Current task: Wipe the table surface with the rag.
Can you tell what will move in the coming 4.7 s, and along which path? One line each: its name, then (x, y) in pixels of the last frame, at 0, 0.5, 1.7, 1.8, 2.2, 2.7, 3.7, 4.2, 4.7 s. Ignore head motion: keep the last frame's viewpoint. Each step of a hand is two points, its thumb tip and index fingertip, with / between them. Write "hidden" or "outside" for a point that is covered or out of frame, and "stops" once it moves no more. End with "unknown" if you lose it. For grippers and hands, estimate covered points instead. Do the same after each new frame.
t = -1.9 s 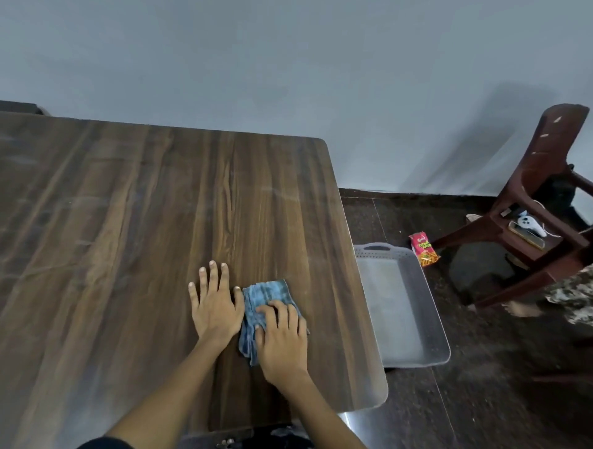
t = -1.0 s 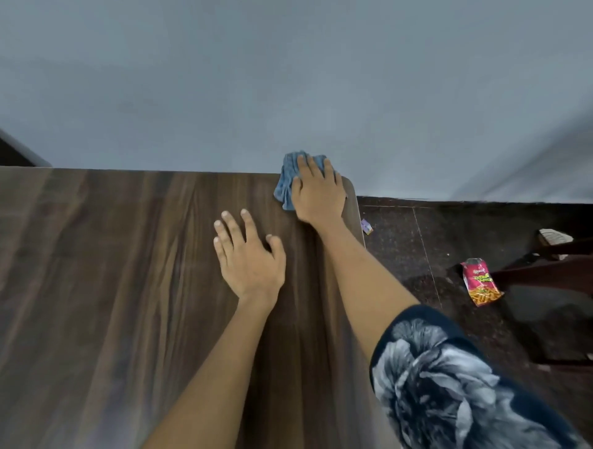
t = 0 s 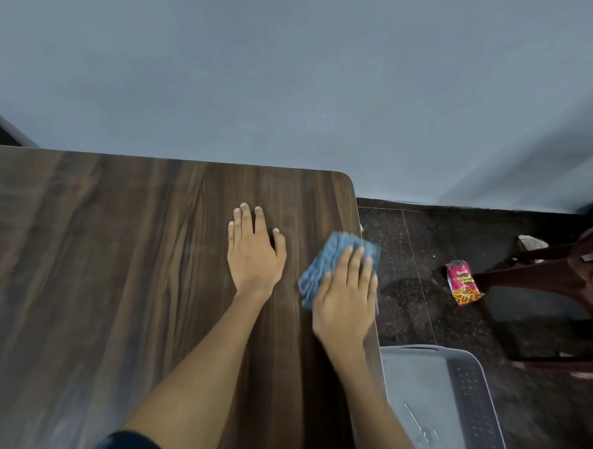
blue checked rag: (338, 270) (286, 205) (317, 238) (294, 291) (334, 258) (337, 363) (358, 343) outside (297, 365)
left hand: (272, 226)/(253, 205) (276, 216)/(245, 204) (258, 235)/(258, 225) (263, 240)/(262, 231) (265, 278)/(260, 254) (253, 296)/(253, 269) (238, 353)/(238, 318) (226, 399)/(224, 359) (221, 419)/(221, 373)
right hand: (328, 273)/(347, 254) (280, 215)/(282, 192) (307, 241)/(321, 217) (282, 297)/(289, 265) (325, 259)/(341, 235) (334, 367)/(339, 334) (346, 348)/(365, 316) outside/(297, 426) (283, 374)/(296, 328)

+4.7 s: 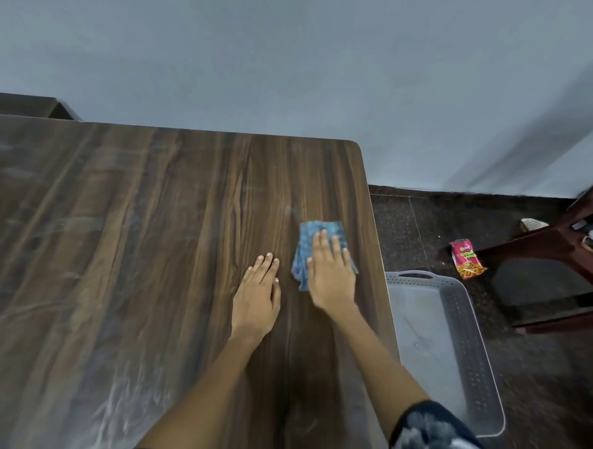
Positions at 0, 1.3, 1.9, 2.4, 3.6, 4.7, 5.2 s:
blue checked rag: (322, 254) (359, 265) (375, 325) (322, 389) outside outside outside
left hand: (276, 276)/(273, 256) (259, 326)/(265, 303) (253, 341)/(257, 314) (250, 349)/(257, 316) (247, 372)/(248, 341) outside/(237, 426) outside/(237, 429)
right hand: (314, 255)/(321, 234) (353, 268)/(366, 248) (367, 328)/(384, 304) (319, 398)/(323, 366) outside/(334, 425) outside outside

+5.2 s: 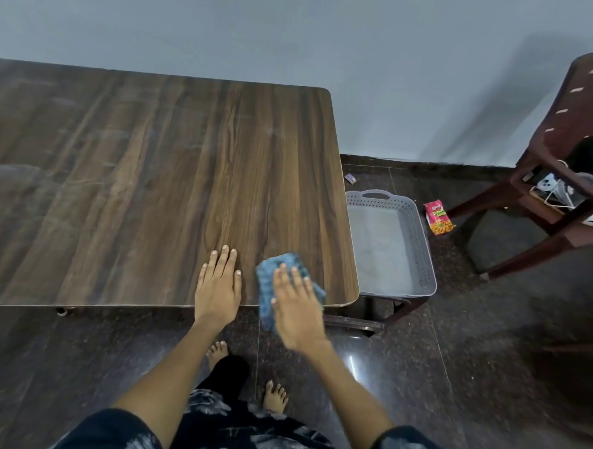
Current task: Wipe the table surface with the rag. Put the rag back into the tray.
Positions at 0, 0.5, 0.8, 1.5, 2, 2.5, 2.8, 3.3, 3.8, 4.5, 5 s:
blue checked rag: (287, 289) (214, 234) (156, 179) (65, 127) (83, 161) (75, 142) (10, 3) outside outside hidden hidden
left hand: (235, 270)/(230, 250) (184, 229)/(186, 219) (123, 175)/(130, 166) (35, 129)/(46, 132) (70, 157)/(63, 150) (69, 135)/(78, 136) outside outside outside unknown
right hand: (275, 295)/(280, 267) (193, 246)/(201, 233) (135, 189)/(149, 181) (49, 128)/(58, 118) (81, 158)/(108, 153) (70, 134)/(74, 133) outside outside outside unknown

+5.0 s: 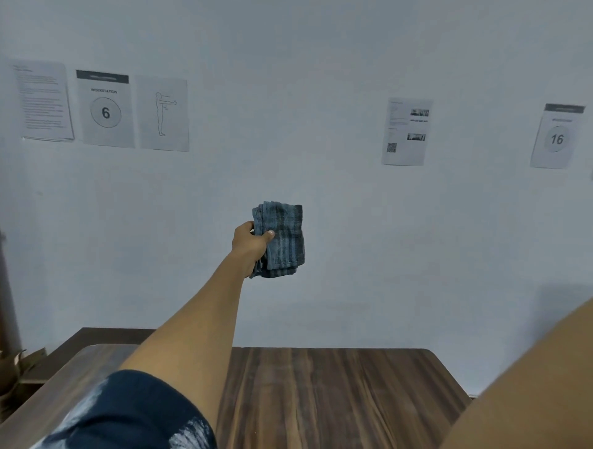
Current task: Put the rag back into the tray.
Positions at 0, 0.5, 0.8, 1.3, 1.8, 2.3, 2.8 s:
blue checked rag: hidden hidden (315, 268) (341, 285) (504, 371) outside outside

